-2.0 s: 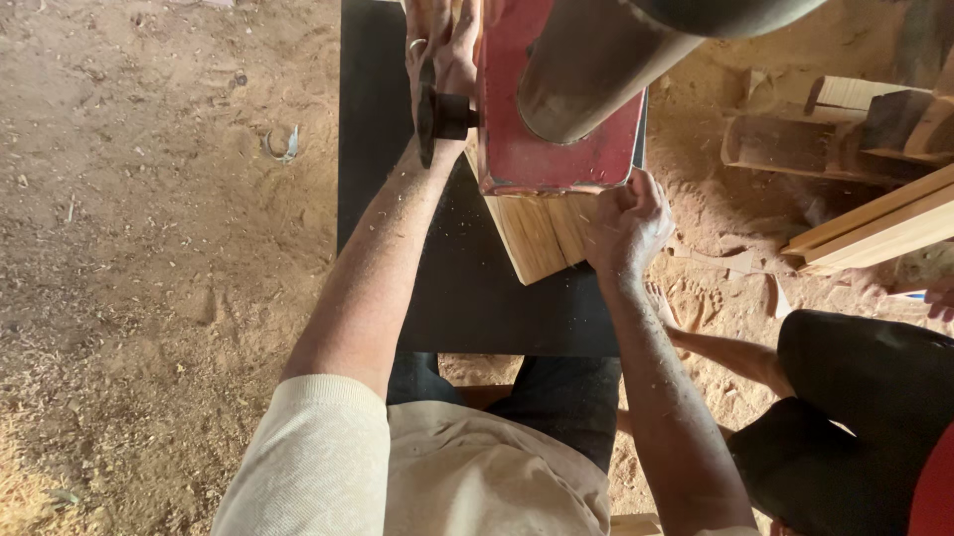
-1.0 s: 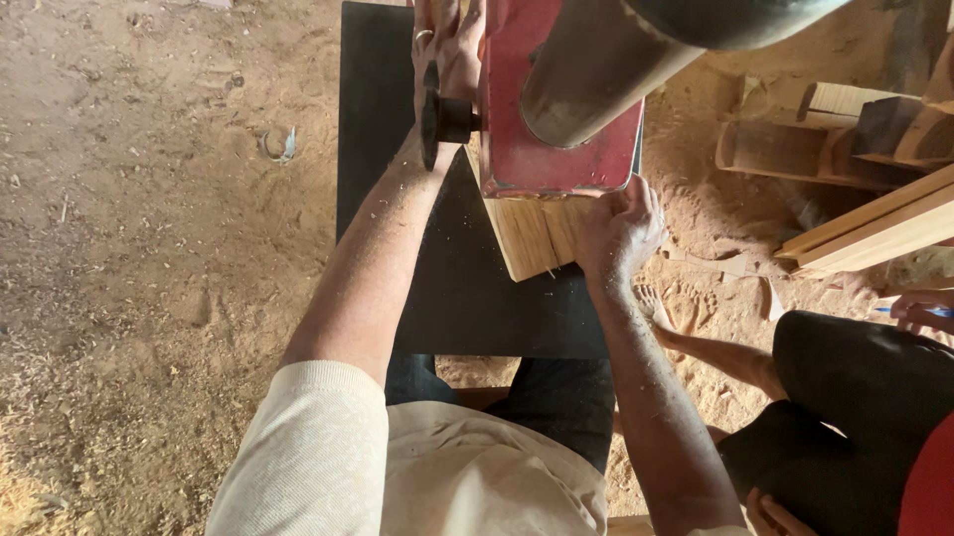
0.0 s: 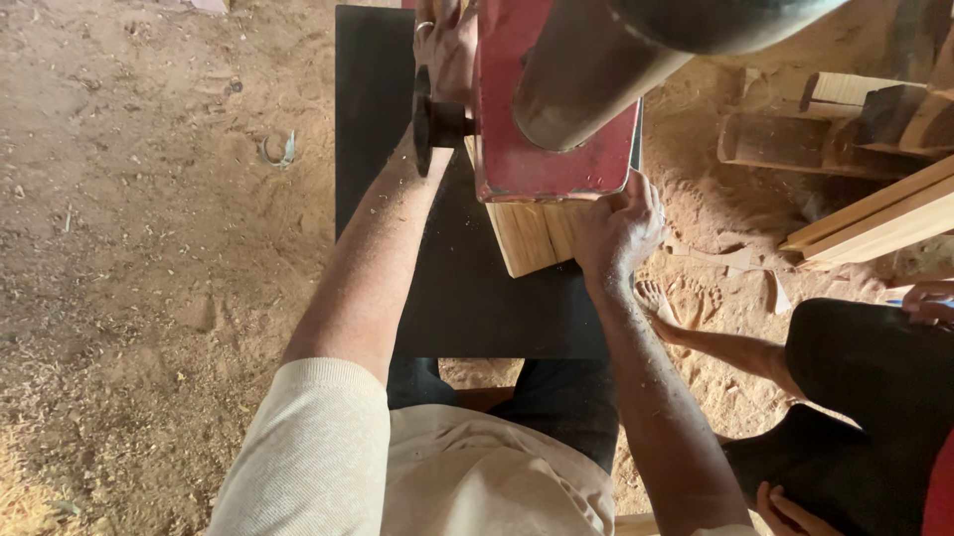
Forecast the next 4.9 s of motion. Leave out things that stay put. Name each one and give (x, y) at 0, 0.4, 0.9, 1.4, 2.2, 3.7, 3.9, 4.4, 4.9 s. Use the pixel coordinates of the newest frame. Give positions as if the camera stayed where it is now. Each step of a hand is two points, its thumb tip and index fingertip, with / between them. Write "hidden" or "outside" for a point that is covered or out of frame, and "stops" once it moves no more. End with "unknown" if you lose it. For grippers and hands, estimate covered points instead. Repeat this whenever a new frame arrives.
left hand: (472, 14)/outside (472, 9)/outside (493, 18)/outside (515, 84)/(512, 33) (509, 100)/(503, 52) (504, 100)/(499, 54) (503, 98)/(499, 51) (503, 95)/(501, 50) (506, 88)/(507, 45)
right hand: (612, 201)/(610, 182) (605, 192)/(615, 167) (610, 193)/(617, 164) (608, 193)/(615, 166) (559, 204)/(576, 205) (558, 181)/(590, 156) (551, 181)/(588, 160) (551, 188)/(588, 159) (549, 185)/(595, 149)

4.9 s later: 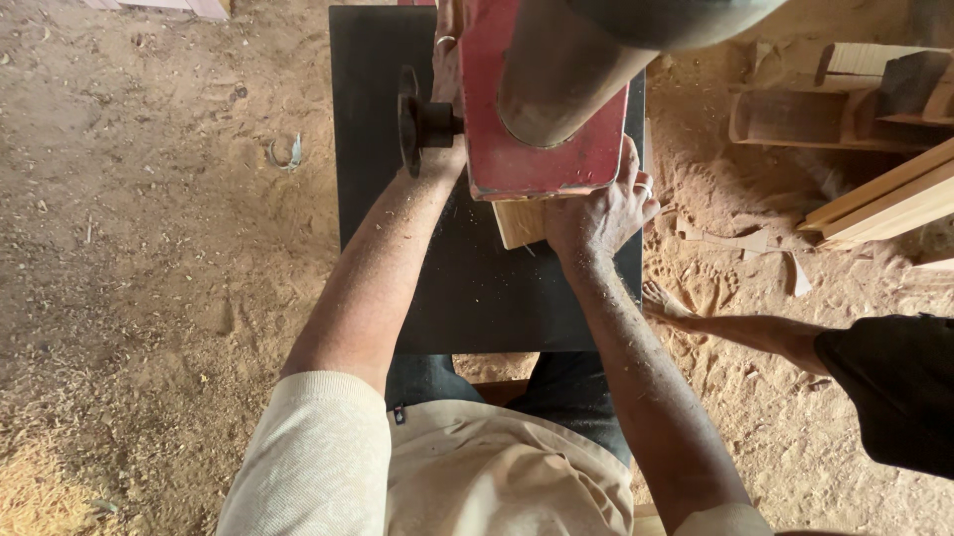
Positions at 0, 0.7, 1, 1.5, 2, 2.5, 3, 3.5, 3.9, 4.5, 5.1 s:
left hand: (505, 75)/(503, 31) (502, 52)/(500, 15) (509, 60)/(501, 9) (516, 56)/(505, 2) (504, 53)/(502, 8) (509, 53)/(502, 9) (510, 58)/(503, 13) (512, 57)/(509, 15) (506, 47)/(505, 20) (506, 62)/(508, 34) (513, 64)/(512, 23)
right hand: (552, 171)/(598, 132) (547, 177)/(603, 137) (547, 176)/(596, 140) (553, 167)/(604, 135) (540, 174)/(602, 127) (540, 173)/(601, 127) (541, 171)/(603, 125) (544, 167)/(599, 123) (608, 146)/(624, 144) (557, 189)/(580, 174) (558, 182)/(585, 164)

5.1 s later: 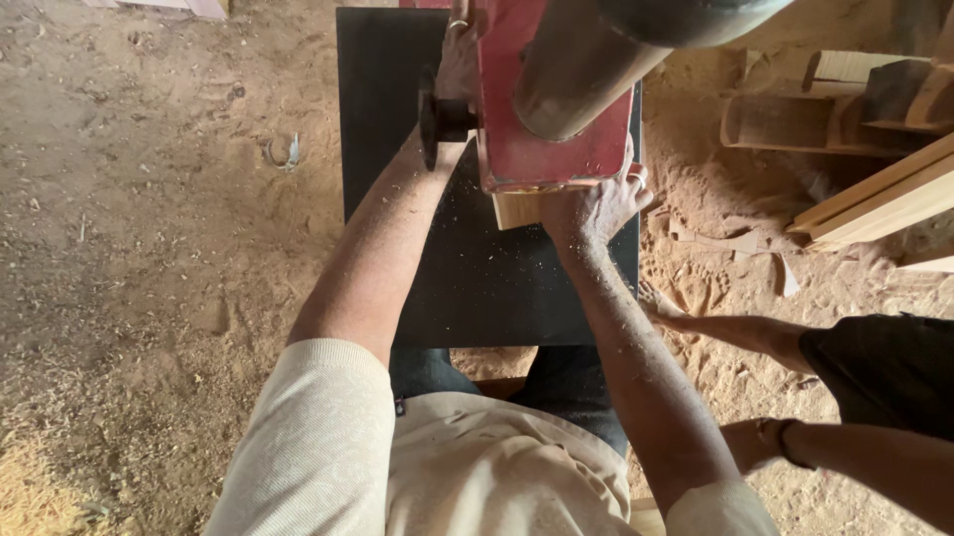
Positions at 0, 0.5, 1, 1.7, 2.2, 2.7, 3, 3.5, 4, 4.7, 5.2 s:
light wooden board with a curved edge: (517, 207) (518, 208) (517, 209) (518, 209) (518, 208) (518, 208) (517, 210) (519, 214) (518, 214) (521, 209) (544, 232)
left hand: (512, 59)/(512, 20) (531, 65)/(526, 11) (526, 65)/(521, 23) (535, 59)/(531, 19) (525, 62)/(525, 23) (526, 63)/(527, 24) (523, 66)/(527, 26) (523, 64)/(523, 29) (522, 65)/(521, 36) (514, 61)/(514, 35) (496, 120)/(488, 56)
right hand: (558, 172)/(584, 155) (550, 162)/(595, 129) (545, 161)/(597, 125) (546, 162)/(595, 132) (551, 154)/(586, 143) (558, 180)/(593, 169) (560, 185)/(591, 175) (557, 171)/(603, 140) (555, 168)/(602, 134) (566, 171)/(602, 150) (555, 265)/(575, 241)

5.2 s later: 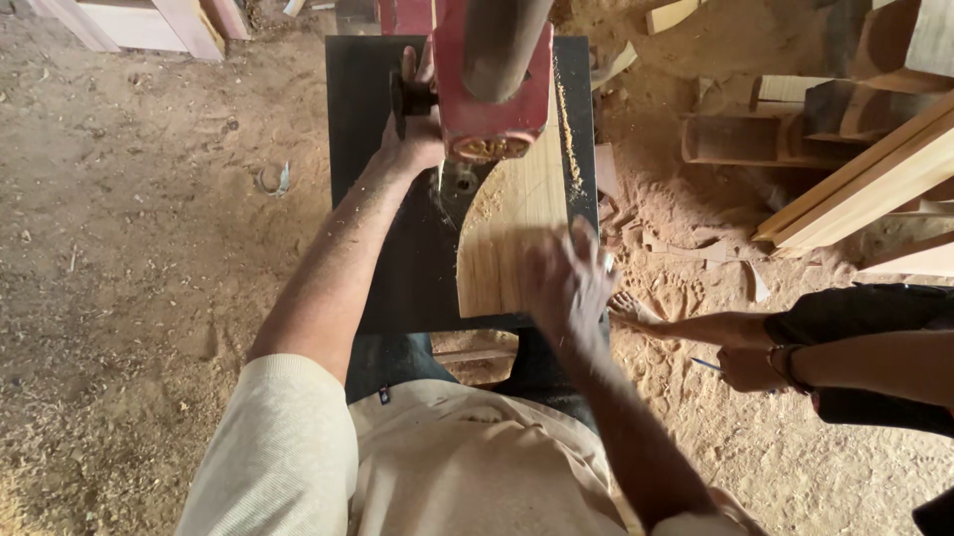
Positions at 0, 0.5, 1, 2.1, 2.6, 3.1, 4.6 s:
light wooden board with a curved edge: (522, 211) (495, 248) (465, 286) (401, 288) (401, 283) (402, 293) (409, 275)
tapered wooden offcut: (441, 167) (441, 141) (447, 69) (603, 67) stops
left hand: (478, 117)/(469, 62) (409, 181)/(377, 137) (461, 359)/(435, 298) (416, 161)/(406, 155) (437, 137)/(427, 112) (439, 151)/(433, 119) (430, 153)/(421, 122)
right hand: (532, 241)/(550, 220) (517, 183)/(523, 170) (530, 77)/(534, 72) (374, 427)/(392, 407) (346, 419)/(367, 402) (354, 429)/(374, 404) (385, 411)/(396, 384)

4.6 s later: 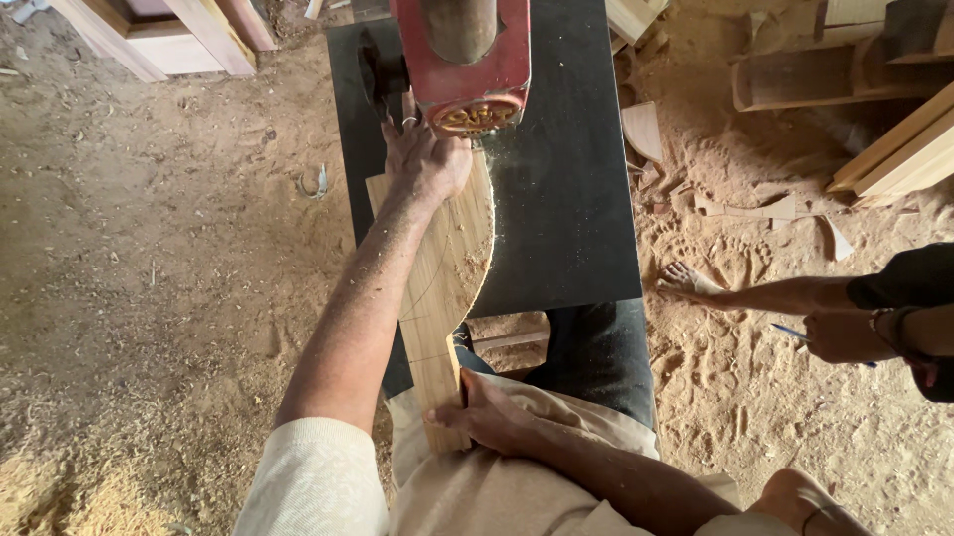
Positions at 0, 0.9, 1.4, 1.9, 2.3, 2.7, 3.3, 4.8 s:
left hand: (454, 148)/(443, 116) (475, 148)/(456, 112) (471, 150)/(450, 107) (468, 151)/(445, 102) (466, 153)/(441, 98) (466, 151)/(438, 92) (470, 143)/(433, 75) (488, 125)/(448, 74)
right hand: (431, 415)/(442, 386) (423, 408)/(433, 382) (424, 407)/(432, 372) (427, 407)/(434, 372) (427, 405)/(433, 372) (427, 402)/(428, 373) (426, 402)/(436, 379) (423, 399)/(430, 381)

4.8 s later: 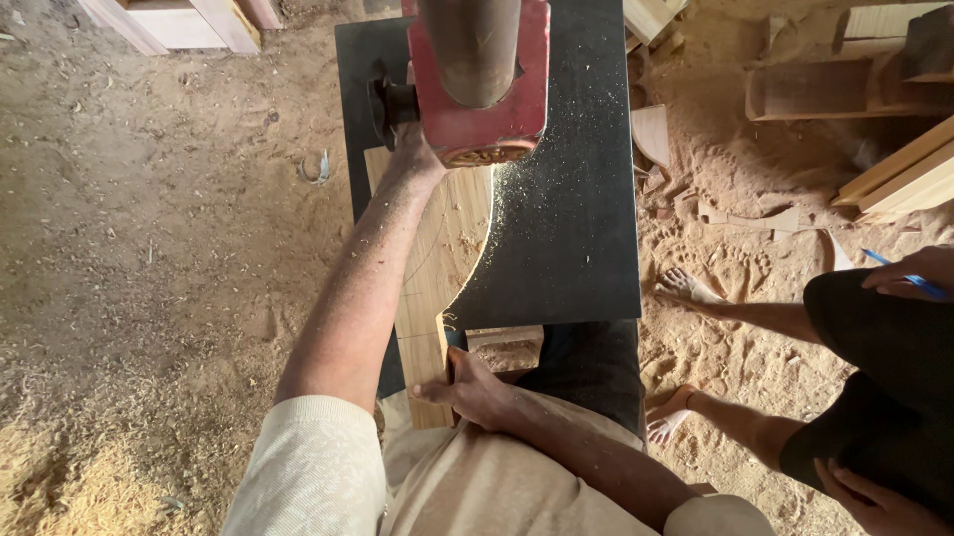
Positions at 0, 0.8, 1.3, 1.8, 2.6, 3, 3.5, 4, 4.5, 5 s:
left hand: (494, 116)/(456, 60) (487, 115)/(454, 63) (488, 112)/(457, 62) (492, 106)/(464, 55) (493, 98)/(469, 49) (498, 107)/(479, 55) (474, 81)/(441, 40) (486, 91)/(463, 44) (480, 83)/(453, 40) (462, 76)/(431, 44)
right hand: (417, 390)/(424, 371) (411, 385)/(415, 365) (410, 384)/(418, 363) (409, 383)/(417, 364) (410, 377)/(418, 354) (397, 387)/(408, 367) (406, 378)/(419, 360) stops

